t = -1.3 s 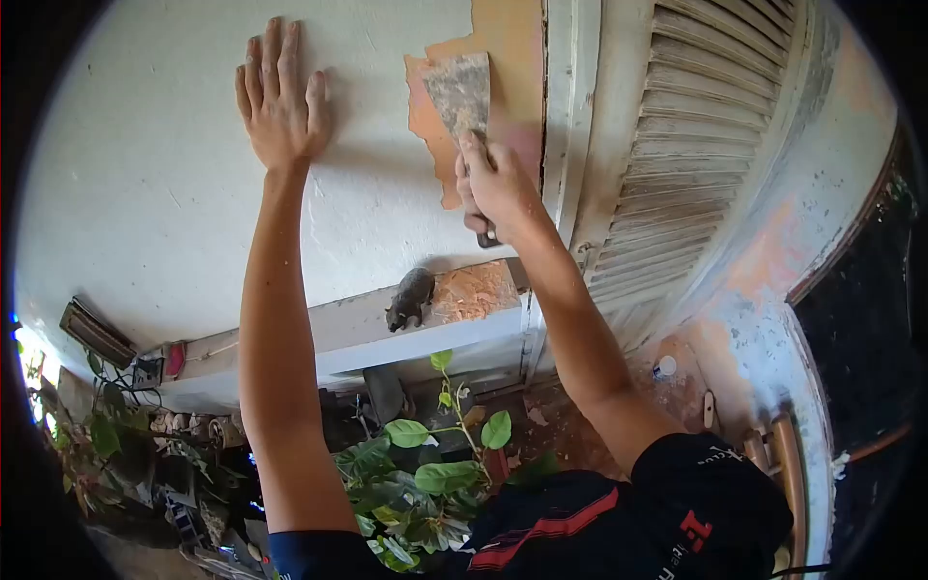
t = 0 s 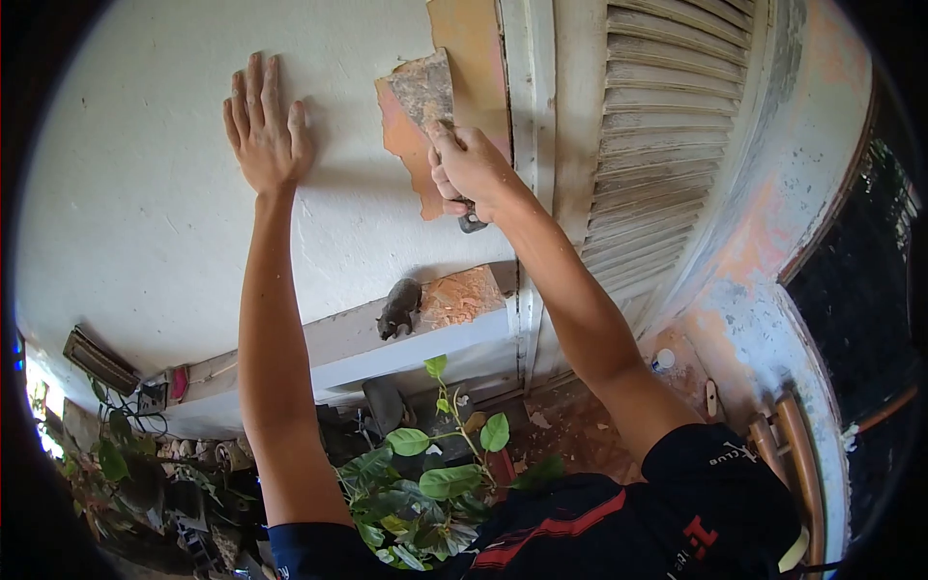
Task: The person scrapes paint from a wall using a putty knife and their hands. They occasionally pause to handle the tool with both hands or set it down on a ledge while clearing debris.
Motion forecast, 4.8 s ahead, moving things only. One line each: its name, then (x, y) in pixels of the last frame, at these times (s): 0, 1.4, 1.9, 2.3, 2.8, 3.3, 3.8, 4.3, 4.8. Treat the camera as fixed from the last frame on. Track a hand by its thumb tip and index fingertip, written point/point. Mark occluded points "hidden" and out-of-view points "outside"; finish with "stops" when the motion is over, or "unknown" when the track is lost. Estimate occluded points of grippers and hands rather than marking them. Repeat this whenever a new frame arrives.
metal putty knife with dark handle: (438, 122) (422, 116) (420, 96) (411, 70) (414, 62) (408, 25) (418, 57) (416, 45) outside
right hand: (436, 124)/(441, 163) (415, 104)/(419, 140) (412, 87)/(413, 121) (402, 70)/(405, 95) (418, 86)/(415, 88) (407, 47)/(402, 43) (419, 73)/(408, 84) (413, 57)/(400, 61) outside/(384, 13)

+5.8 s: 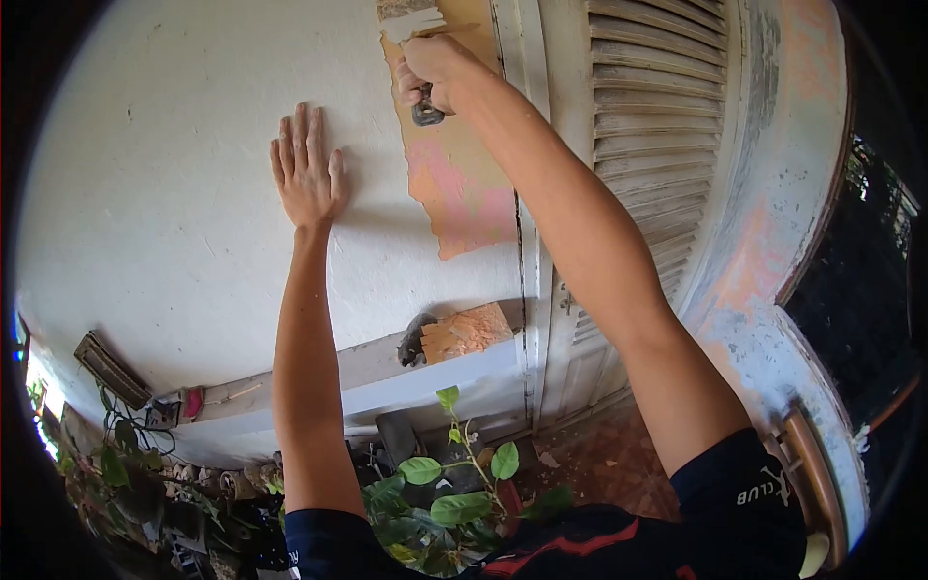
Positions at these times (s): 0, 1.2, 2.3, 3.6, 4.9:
metal putty knife with dark handle: (415, 35) (425, 30) hidden (586, 416) (527, 158)
left hand: (334, 149)/(316, 108) (335, 151)/(317, 110) (432, 279)/(425, 261) (562, 422)/(554, 429) (407, 149)/(375, 115)
right hand: (401, 52)/(404, 58) (423, 42)/(418, 47) (608, 456)/(614, 459) (595, 419)/(600, 421) (535, 176)/(532, 201)

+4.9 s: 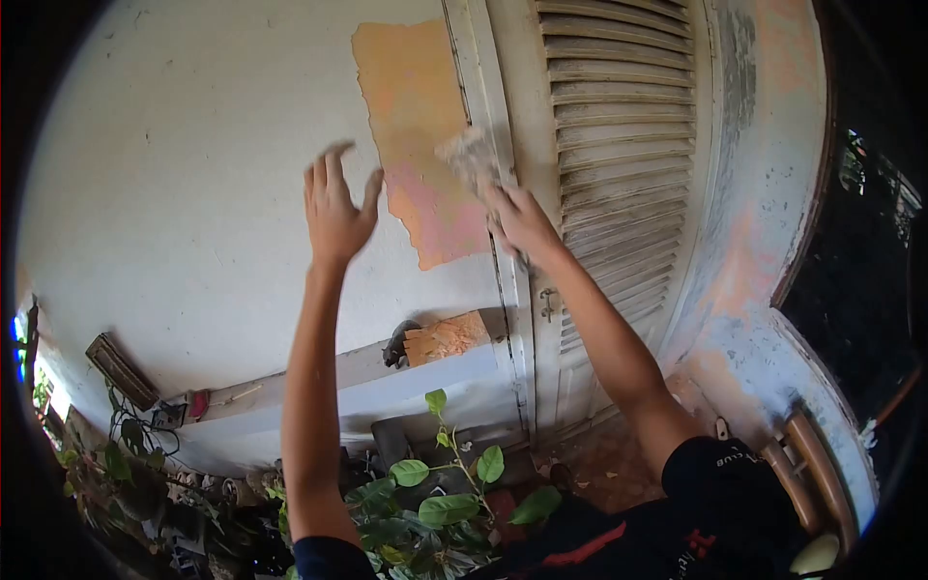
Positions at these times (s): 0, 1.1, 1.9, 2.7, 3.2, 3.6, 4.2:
metal putty knife with dark handle: (481, 174) (438, 63) (438, 46) (448, 68) (446, 62) stops
right hand: (488, 189)/(489, 211) (429, 59)/(432, 78) (433, 42)/(440, 59) (440, 63)/(441, 77) (436, 59)/(445, 69) (439, 64)/(449, 67) (442, 61)/(452, 64)

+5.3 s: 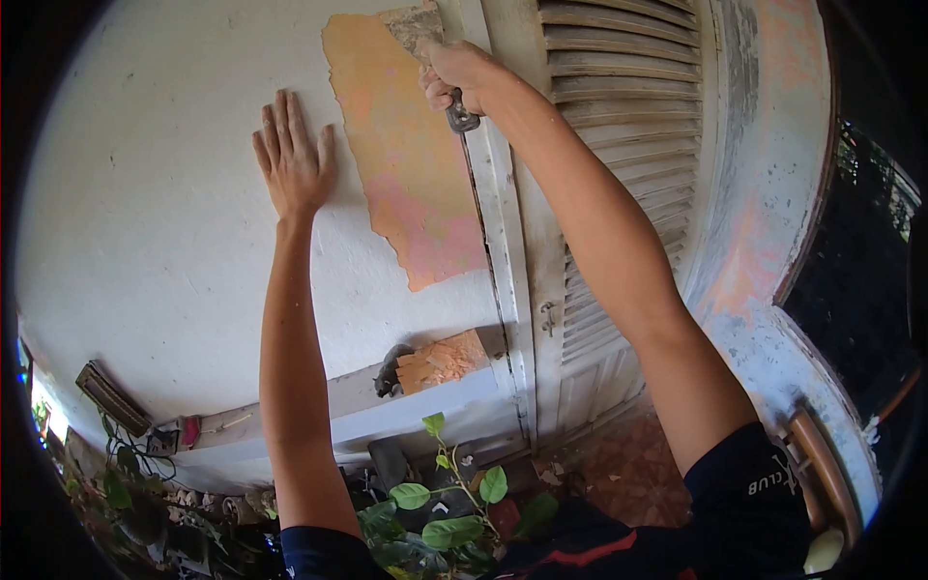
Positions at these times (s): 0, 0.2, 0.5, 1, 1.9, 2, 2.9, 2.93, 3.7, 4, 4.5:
metal putty knife with dark handle: (431, 51) (424, 48) (420, 52) (432, 66) (433, 60) (429, 64) (421, 48) (420, 47) (409, 26) (410, 45) (418, 45)
right hand: (420, 54)/(429, 65) (413, 48)/(423, 62) (406, 56)/(409, 70) (424, 62)/(430, 84) (431, 68)/(438, 46) (421, 71)/(429, 39) (415, 64)/(430, 37) (411, 62)/(427, 34) (397, 48)/(415, 15) (396, 55)/(415, 28) (413, 65)/(426, 57)

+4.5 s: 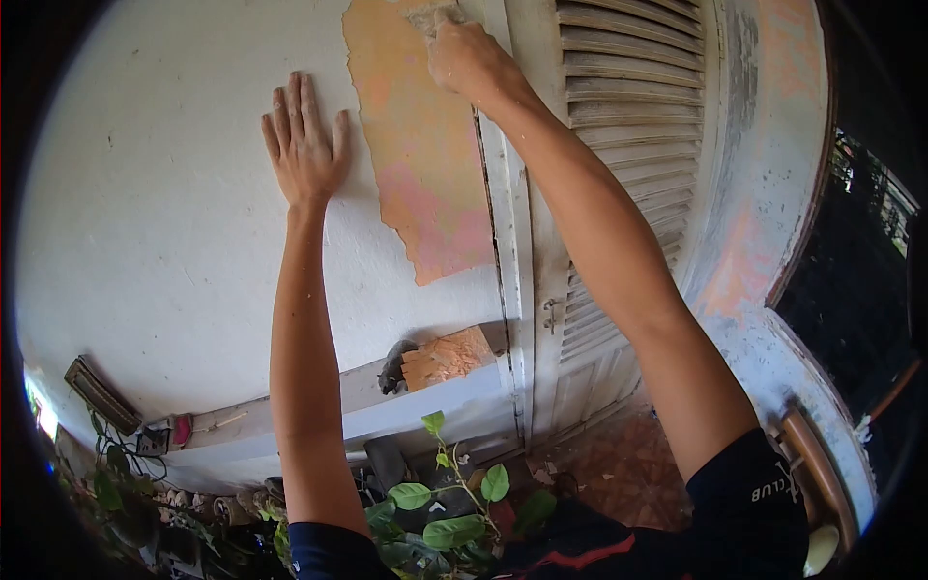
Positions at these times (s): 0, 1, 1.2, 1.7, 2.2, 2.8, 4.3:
metal putty knife with dark handle: (442, 35) (437, 40) (437, 27) (441, 40) (445, 26) (448, 18) (420, 25)
right hand: (437, 54)/(449, 47) (434, 56)/(444, 41) (436, 58)/(442, 61) (440, 54)/(446, 37) (452, 39)/(457, 7) (449, 35)/(456, 6) (422, 57)/(417, 55)

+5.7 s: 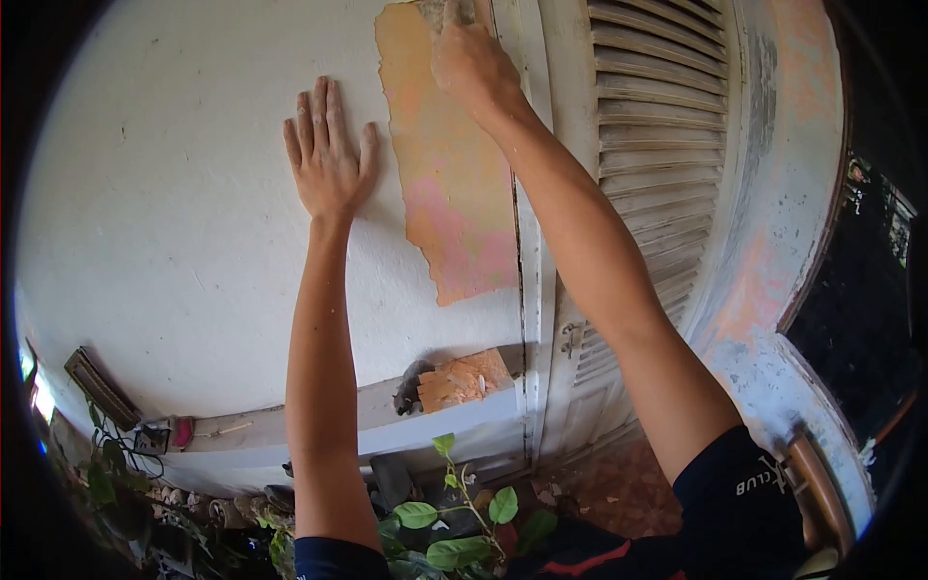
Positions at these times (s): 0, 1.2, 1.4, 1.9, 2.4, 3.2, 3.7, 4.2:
metal putty knife with dark handle: (451, 23) (421, 42) (409, 26) (400, 16) (400, 16) (605, 367) (634, 445) (577, 420)
left hand: (367, 123)/(331, 82) (364, 126)/(330, 84) (364, 124)/(327, 82) (365, 126)/(329, 85) (365, 127)/(329, 85) (470, 304)/(470, 289) (599, 456)/(592, 453) (554, 429)/(553, 427)
right hand: (452, 48)/(453, 51) (421, 65)/(422, 40) (402, 56)/(403, 31) (397, 40)/(405, 24) (377, 45)/(383, 41) (676, 504)/(669, 514) (631, 444)/(632, 447) (591, 434)/(585, 433)

